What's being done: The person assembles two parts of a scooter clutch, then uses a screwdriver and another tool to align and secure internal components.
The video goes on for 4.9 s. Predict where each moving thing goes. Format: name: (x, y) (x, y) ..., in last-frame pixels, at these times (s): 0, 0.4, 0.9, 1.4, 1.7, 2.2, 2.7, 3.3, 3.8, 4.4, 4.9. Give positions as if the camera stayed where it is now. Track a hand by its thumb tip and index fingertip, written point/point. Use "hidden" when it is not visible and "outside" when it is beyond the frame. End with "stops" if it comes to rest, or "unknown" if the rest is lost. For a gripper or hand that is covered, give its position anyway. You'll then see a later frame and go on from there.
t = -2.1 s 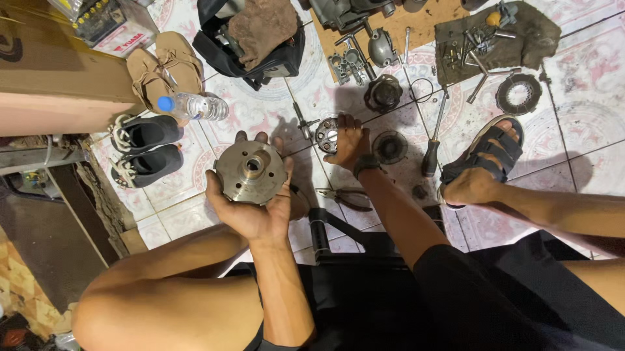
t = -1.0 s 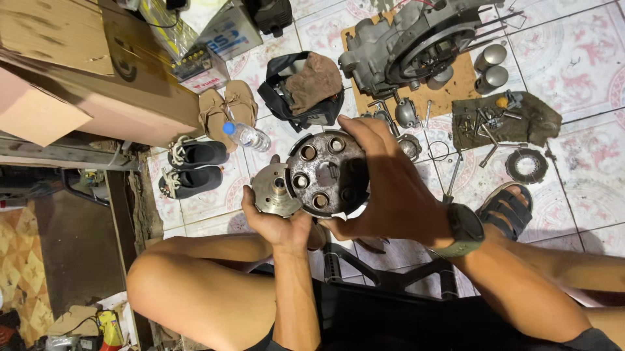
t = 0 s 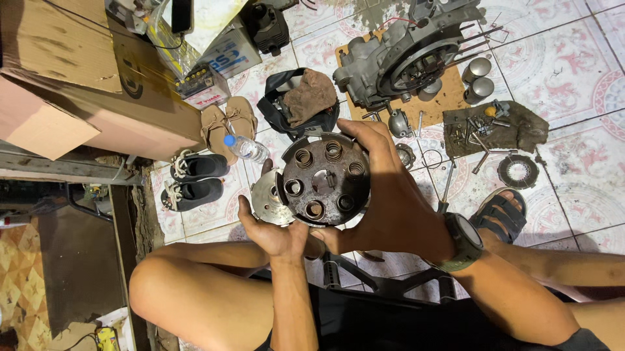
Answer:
silver clutch plate with central hub: (269, 199) (268, 201) (305, 230) (311, 230) (316, 229) (324, 228) (309, 223) (309, 229) (303, 221) (303, 204) (316, 198)
dark clutch basket with springs: (323, 180) (324, 184) (319, 190) (307, 206) (303, 209) (282, 208) (266, 207) (268, 210) (257, 210) (258, 216) (237, 215)
left hand: (243, 201)/(270, 164) (246, 200)/(270, 166) (280, 205)/(297, 190) (256, 224)/(298, 179) (267, 243)/(298, 185) (243, 250)/(290, 178) (234, 258)/(265, 179) (237, 262)/(263, 182) (224, 265)/(254, 181) (215, 253)/(241, 178) (196, 265)/(221, 190)
right hand: (322, 231)/(342, 127) (319, 238)/(344, 129) (327, 243)/(339, 130) (318, 255)/(317, 151) (316, 262)/(315, 153) (323, 272)/(316, 154) (303, 254)/(306, 200) (298, 256)/(293, 202) (287, 257)/(292, 193) (298, 244)/(288, 218) (323, 228)/(323, 194)

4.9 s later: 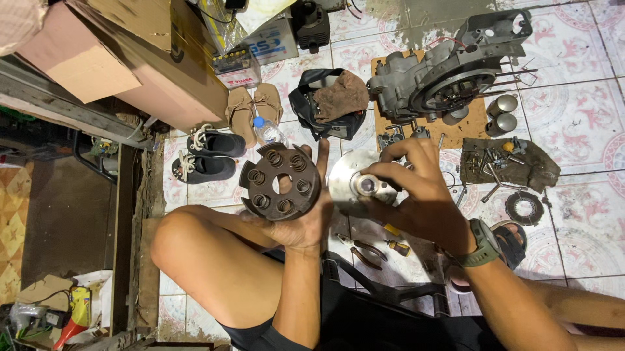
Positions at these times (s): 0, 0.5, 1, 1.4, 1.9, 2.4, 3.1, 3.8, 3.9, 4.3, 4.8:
silver clutch plate with central hub: (359, 182) (374, 181) (344, 196) (343, 195) (342, 194) (341, 195) (342, 195) (340, 200) (341, 200) (345, 203) (360, 206)
dark clutch basket with springs: (282, 183) (313, 187) (321, 192) (323, 196) hidden hidden hidden hidden hidden hidden hidden
left hand: (234, 222)/(272, 156) (282, 205)/(337, 172) (299, 204)/(337, 174) (300, 205)/(344, 169) (299, 206)/(340, 171) (299, 207)/(331, 179) (302, 205)/(332, 173) (303, 204)/(322, 180) (305, 203)/(333, 180) (314, 204)/(350, 192) (326, 204)/(369, 189)
right hand: (361, 211)/(367, 180) (375, 202)/(387, 170) (352, 218)/(354, 189) (344, 215)/(353, 186) (341, 216)/(348, 187) (342, 219)/(348, 191) (343, 215)/(346, 185) (333, 247)/(334, 170) (335, 249)/(334, 169) (326, 238)/(331, 179) (358, 251)/(345, 184)

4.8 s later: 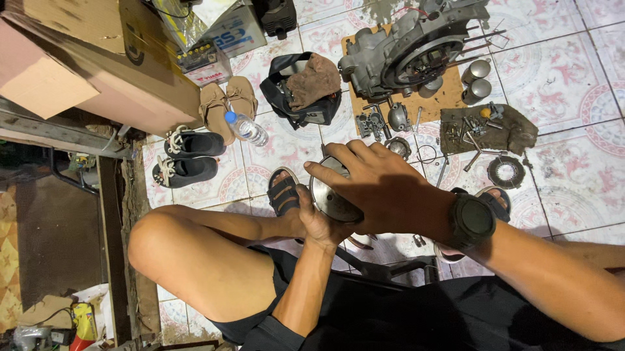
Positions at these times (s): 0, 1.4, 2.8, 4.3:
silver clutch plate with central hub: (334, 191) (402, 199) (458, 144) (446, 147)
dark clutch basket with springs: hidden (393, 202) (442, 142) (429, 144)
left hand: (301, 193)/(345, 172) (384, 183)/(409, 190) (383, 208)/(380, 196) (377, 206)/(373, 193)
right hand: (333, 236)/(310, 171) (405, 229)/(390, 173) (436, 178)/(452, 115) (429, 184)/(439, 116)

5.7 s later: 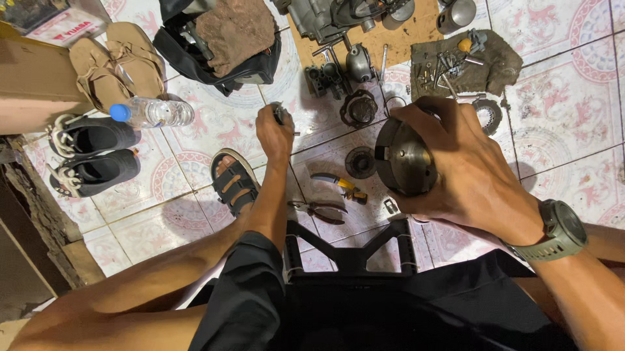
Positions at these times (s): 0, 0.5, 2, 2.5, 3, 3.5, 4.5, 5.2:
silver clutch plate with central hub: (410, 158) (413, 168) (408, 174) (414, 173) (444, 173) (465, 191) (421, 238) (368, 255)
dark clutch basket with springs: (388, 156) (390, 166) (385, 171) (390, 169) (416, 169) (435, 187) (386, 233) (333, 248)
metal clutch compressor bolt tool: (279, 115) (297, 146) (307, 160) (310, 153) (342, 171) hidden hidden hidden
left hand: (283, 119)/(276, 110) (293, 131)/(291, 128) (296, 148)/(300, 133) (311, 152)/(303, 134) (318, 142)/(314, 134) (387, 194)/(388, 168) (336, 226)/(386, 208) (330, 284)/(360, 203)
right hand: (395, 212)/(394, 119) (398, 220)/(407, 129) (392, 229)/(399, 134) (393, 227)/(407, 132) (406, 228)/(428, 121) (438, 253)/(442, 150) (414, 322)/(402, 230) (385, 323)/(348, 239)

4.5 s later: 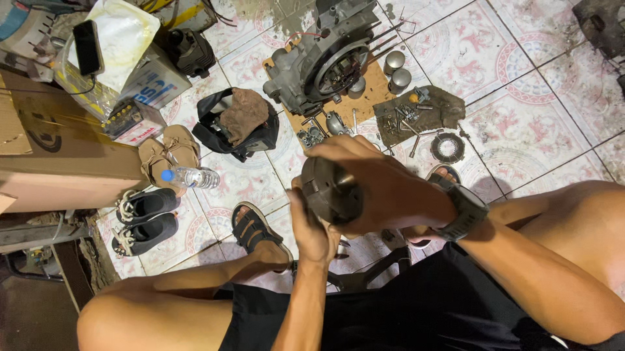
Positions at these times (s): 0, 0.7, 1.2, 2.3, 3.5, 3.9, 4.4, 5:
silver clutch plate with central hub: (335, 190) (312, 213) (305, 209) (308, 212) (311, 213) (312, 209) (299, 183) (315, 190)
dark clutch basket with springs: (312, 189) (289, 210) (282, 208) (283, 207) (292, 191) hidden hidden hidden
left hand: (289, 196)/(322, 184) (288, 232)/(311, 189) (272, 222)/(314, 193) (307, 210)/(315, 197) (306, 228)/(310, 212) (305, 219)/(311, 205) (289, 185)/(301, 185) (308, 188)/(314, 196)
right hand: (329, 232)/(309, 175) (334, 264)/(288, 193) (316, 258)/(294, 190) (316, 269)/(293, 185) (322, 209)/(315, 190) (322, 201)/(319, 184) (310, 182)/(312, 169) (318, 184)/(325, 179)

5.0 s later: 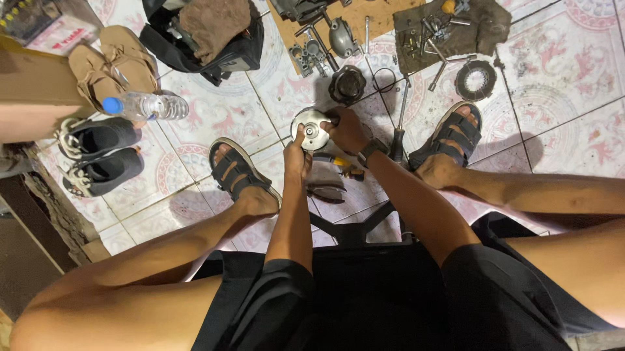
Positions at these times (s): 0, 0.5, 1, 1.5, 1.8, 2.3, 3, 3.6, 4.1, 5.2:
left hand: (303, 127)/(308, 135) (309, 123)/(311, 135) (309, 128)/(311, 145) (323, 134)/(310, 119) (323, 137)/(309, 121) (315, 139)/(309, 120) (323, 139)/(311, 122) (323, 136)/(311, 122) (320, 136)/(310, 122) (299, 133)/(299, 133)
right hand: (316, 122)/(324, 116) (320, 123)/(328, 118) (322, 125)/(330, 120) (322, 126)/(327, 123) (321, 126)/(328, 124) (373, 180)/(379, 159) (378, 184)/(380, 179) (323, 126)/(332, 133) (320, 127)/(334, 132) (322, 125)/(333, 128)

